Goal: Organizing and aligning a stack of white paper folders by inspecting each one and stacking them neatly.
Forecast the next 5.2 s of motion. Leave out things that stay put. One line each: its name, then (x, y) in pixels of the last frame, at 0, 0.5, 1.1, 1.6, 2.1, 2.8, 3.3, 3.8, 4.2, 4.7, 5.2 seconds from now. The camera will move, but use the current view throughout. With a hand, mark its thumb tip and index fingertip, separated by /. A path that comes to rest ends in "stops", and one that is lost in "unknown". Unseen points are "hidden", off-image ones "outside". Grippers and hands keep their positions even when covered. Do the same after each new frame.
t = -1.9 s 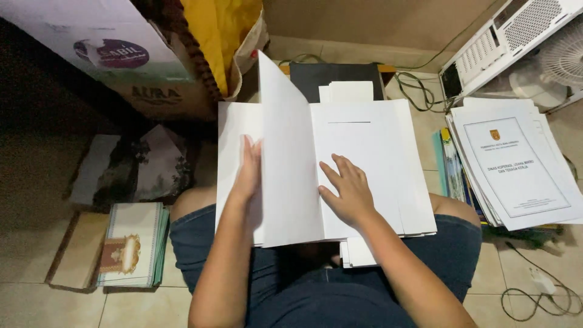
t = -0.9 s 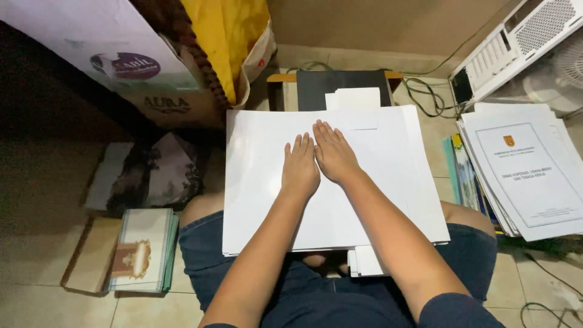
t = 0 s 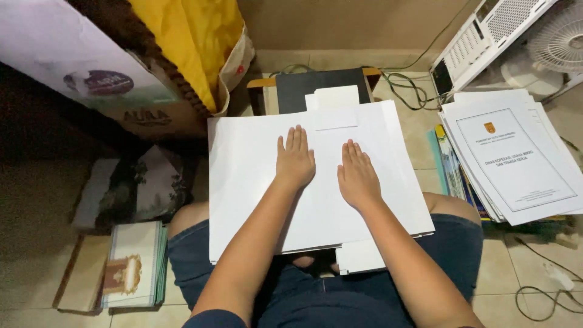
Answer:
left hand: (309, 150)/(302, 133) (303, 162)/(302, 144) (290, 153)/(286, 140) (302, 149)/(289, 143) (300, 146)/(288, 140) (300, 153)/(294, 137) (299, 152)/(294, 136) (310, 151)/(295, 136) (321, 159)/(309, 138) stops
right hand: (342, 165)/(346, 147) (339, 166)/(347, 147) (296, 154)/(295, 134) (305, 195)/(306, 173) (290, 147)/(294, 127) (381, 209)/(393, 187) (386, 219)/(391, 188) (421, 216)/(404, 204) (385, 163)/(387, 149) (385, 180)/(391, 161) (368, 121)/(373, 105)

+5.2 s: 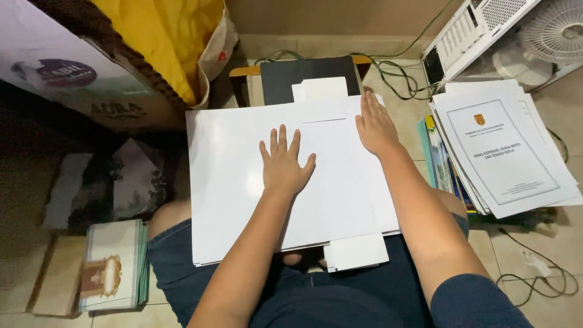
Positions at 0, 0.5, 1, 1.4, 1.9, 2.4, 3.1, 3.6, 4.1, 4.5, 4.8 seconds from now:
left hand: (314, 154)/(296, 134) (314, 155)/(296, 134) (309, 151)/(293, 133) (309, 153)/(294, 134) (308, 154)/(294, 133) (308, 155)/(294, 135) (307, 154)/(294, 134) (325, 127)/(322, 108) (329, 123)/(329, 107) (305, 147)/(297, 128) (305, 147)/(298, 128)
right hand: (359, 114)/(364, 96) (373, 172)/(379, 152) (356, 129)/(362, 111) (377, 189)/(383, 167) (353, 117)/(361, 100) (340, 133)/(340, 111) (313, 115)/(324, 96) (338, 125)/(356, 108) (339, 124)/(357, 108) (356, 124)/(357, 110) (350, 123)/(354, 131)

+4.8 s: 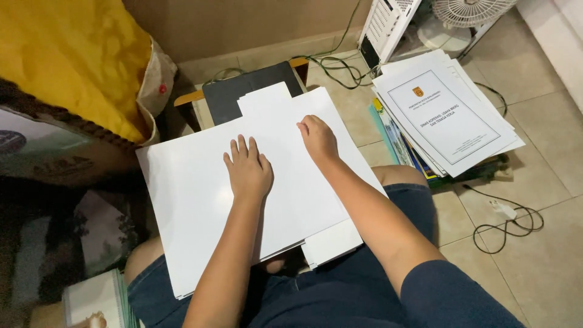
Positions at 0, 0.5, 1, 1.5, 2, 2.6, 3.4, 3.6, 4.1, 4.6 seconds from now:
left hand: (261, 156)/(251, 141) (262, 156)/(249, 141) (260, 156)/(247, 140) (262, 157)/(249, 140) (263, 157)/(250, 140) (264, 157)/(250, 141) (257, 157)/(248, 141) (262, 159)/(254, 145) (263, 146)/(252, 132) (275, 188)/(265, 169)
right hand: (299, 125)/(305, 131) (311, 175)/(308, 169) (320, 229)/(335, 238) (285, 208)/(292, 184) (285, 215)/(292, 185) (311, 194)/(324, 169) (288, 142)/(305, 124) (295, 146)/(313, 128) stops

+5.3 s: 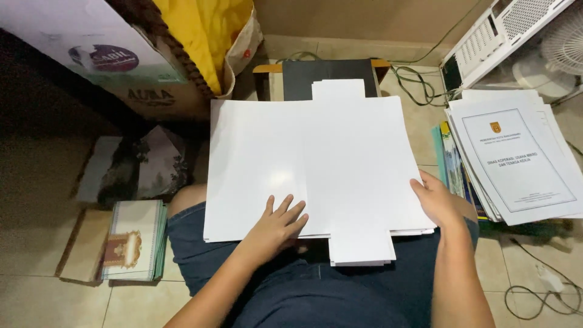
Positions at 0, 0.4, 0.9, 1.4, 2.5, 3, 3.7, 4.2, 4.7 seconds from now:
left hand: (294, 244)/(311, 216) (288, 242)/(305, 219) (301, 149)/(299, 132) (298, 149)/(297, 132) (317, 138)/(309, 121) (320, 180)/(315, 158) (281, 240)/(299, 193) (310, 236)/(297, 180) (320, 151)/(316, 132)
right hand: (410, 180)/(413, 173) (438, 202)/(436, 205) (358, 187)/(372, 167) (363, 118)/(380, 104) (395, 162)/(414, 154) (396, 162)/(414, 154) (397, 162)/(415, 154) (397, 164)/(418, 157) (385, 168)/(398, 149)

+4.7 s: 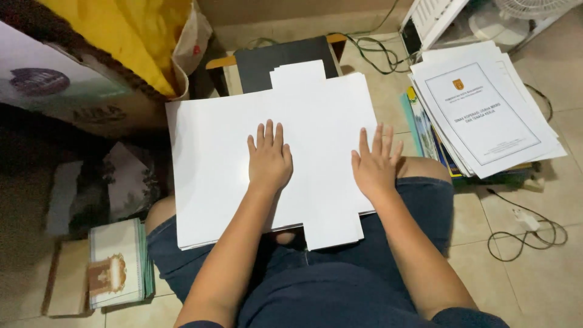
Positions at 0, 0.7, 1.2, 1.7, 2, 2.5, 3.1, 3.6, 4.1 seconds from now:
white paper folder with printed cover: (481, 114) (481, 114) (483, 113) (479, 103) (415, 74) (327, 150) (342, 148) (331, 150) (326, 155)
left hand: (285, 146)/(279, 127) (288, 147)/(278, 127) (289, 144)/(274, 125) (287, 146)/(272, 125) (289, 144)/(273, 126) (290, 147)/(280, 135) (273, 144)/(266, 128) (291, 156)/(271, 133) (290, 157)/(275, 134)
right hand: (354, 151)/(364, 130) (420, 167)/(439, 166) (446, 149)/(467, 144) (485, 133)/(488, 132) (440, 135)/(443, 140) (395, 145)/(412, 132) (420, 171)/(417, 162) (387, 192)/(389, 170) (381, 200)/(385, 174)

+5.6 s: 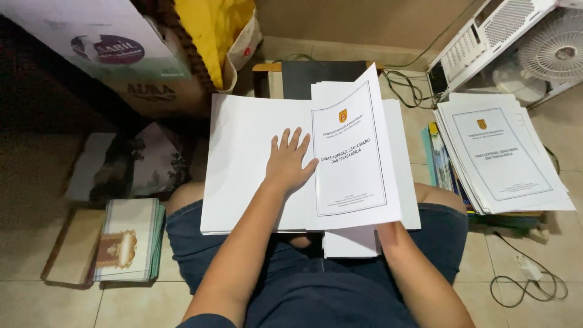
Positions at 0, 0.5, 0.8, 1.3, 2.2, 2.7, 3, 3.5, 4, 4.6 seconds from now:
white paper folder with printed cover: (350, 157) (315, 163) (304, 173) (312, 170) (312, 169) (310, 169) stops
left hand: (318, 159)/(307, 138) (252, 131)/(272, 123) (186, 168)/(195, 129) (301, 162)/(302, 144) (306, 156)/(303, 139) (310, 117)/(300, 102) (311, 172)/(305, 153) (308, 138)/(298, 121) stops
right hand: (382, 166)/(372, 161) (308, 186)/(309, 167) (303, 204)/(308, 171) (303, 204)/(307, 169) (333, 159)/(336, 142) (334, 159)/(338, 142) (331, 158)/(336, 141) (332, 160)/(336, 142) (377, 194)/(369, 170) (405, 221)/(395, 199)

